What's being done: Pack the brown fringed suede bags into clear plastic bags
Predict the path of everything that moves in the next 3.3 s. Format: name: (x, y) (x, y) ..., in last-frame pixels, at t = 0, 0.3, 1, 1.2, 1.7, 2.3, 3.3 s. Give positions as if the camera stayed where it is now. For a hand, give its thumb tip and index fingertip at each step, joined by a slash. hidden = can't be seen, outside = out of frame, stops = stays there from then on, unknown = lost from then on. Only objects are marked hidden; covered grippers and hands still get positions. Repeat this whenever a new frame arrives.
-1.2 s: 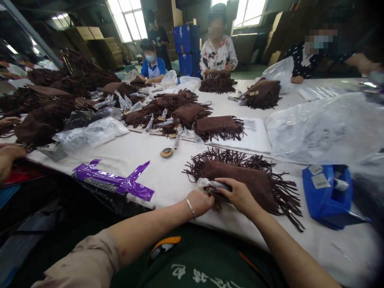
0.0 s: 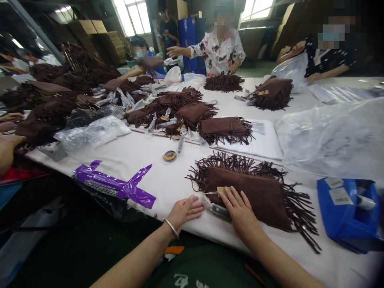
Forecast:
brown fringed suede bag with tag: (249, 194) (247, 192) (249, 201) (248, 204) (248, 201) (251, 206) (238, 199)
left hand: (195, 196)/(199, 201) (210, 184)/(215, 189) (215, 181)/(216, 172) (228, 200)/(230, 186) (263, 233)/(279, 221) (261, 234)/(278, 232) (214, 158)/(216, 169)
right hand: (233, 209)/(219, 193) (228, 204)/(216, 192) (218, 223)/(212, 204) (236, 217)/(230, 201) (319, 254)/(300, 243) (329, 208)/(298, 192) (271, 178)/(259, 183)

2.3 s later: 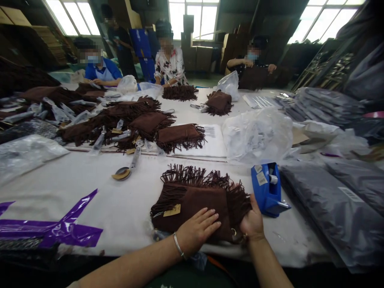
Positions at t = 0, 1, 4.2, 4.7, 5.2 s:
brown fringed suede bag with tag: (201, 208) (190, 205) hidden hidden (185, 191)
left hand: (210, 232)/(221, 225) (167, 169)/(171, 179) (189, 141)/(187, 135) (192, 153)/(192, 153) (192, 148)/(190, 147)
right hand: (250, 193)/(234, 185) (216, 177)/(208, 184) unknown

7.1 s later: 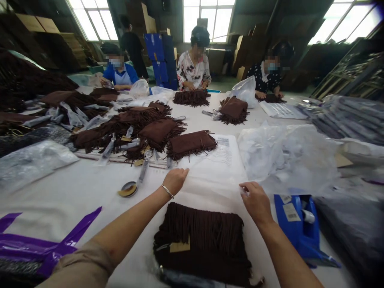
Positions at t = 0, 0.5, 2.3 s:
brown fringed suede bag with tag: (203, 242) (203, 242) outside
clear plastic bag: (213, 172) (226, 178) (214, 263)
left hand: (183, 175)/(187, 170) (198, 184)/(202, 184) (142, 265)/(148, 266)
right hand: (245, 191)/(241, 187) (255, 214)/(254, 203) outside/(273, 268)

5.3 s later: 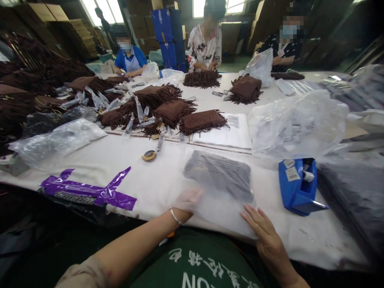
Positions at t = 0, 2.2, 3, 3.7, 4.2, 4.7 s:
brown fringed suede bag with tag: (219, 174) (213, 167) (213, 167) (213, 167) (213, 167) (216, 184)
clear plastic bag: (217, 190) hidden (215, 175) (214, 182) (215, 174) (215, 188)
right hand: (263, 233)/(244, 215) (303, 131)/(302, 127) (215, 174)/(218, 165) (254, 203)/(235, 195) (247, 204)/(244, 198) (246, 203)/(249, 209)

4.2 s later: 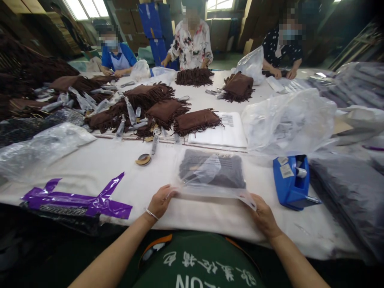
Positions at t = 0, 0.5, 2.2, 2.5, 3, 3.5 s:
brown fringed suede bag with tag: (212, 170) (213, 186) (216, 185) (214, 187) (211, 186) (213, 189)
clear plastic bag: (212, 176) (213, 190) (216, 189) (214, 190) (209, 190) (210, 193)
left hand: (171, 195)/(177, 190) (186, 182)/(186, 177) (201, 186)/(200, 187) (201, 186)/(199, 186) (190, 186)/(188, 183) (187, 186)/(184, 187)
right hand: (245, 204)/(241, 198) (243, 203)/(247, 209) (271, 197)/(280, 182) (222, 190)/(212, 172) (211, 179)/(214, 183) (193, 184)/(197, 177)

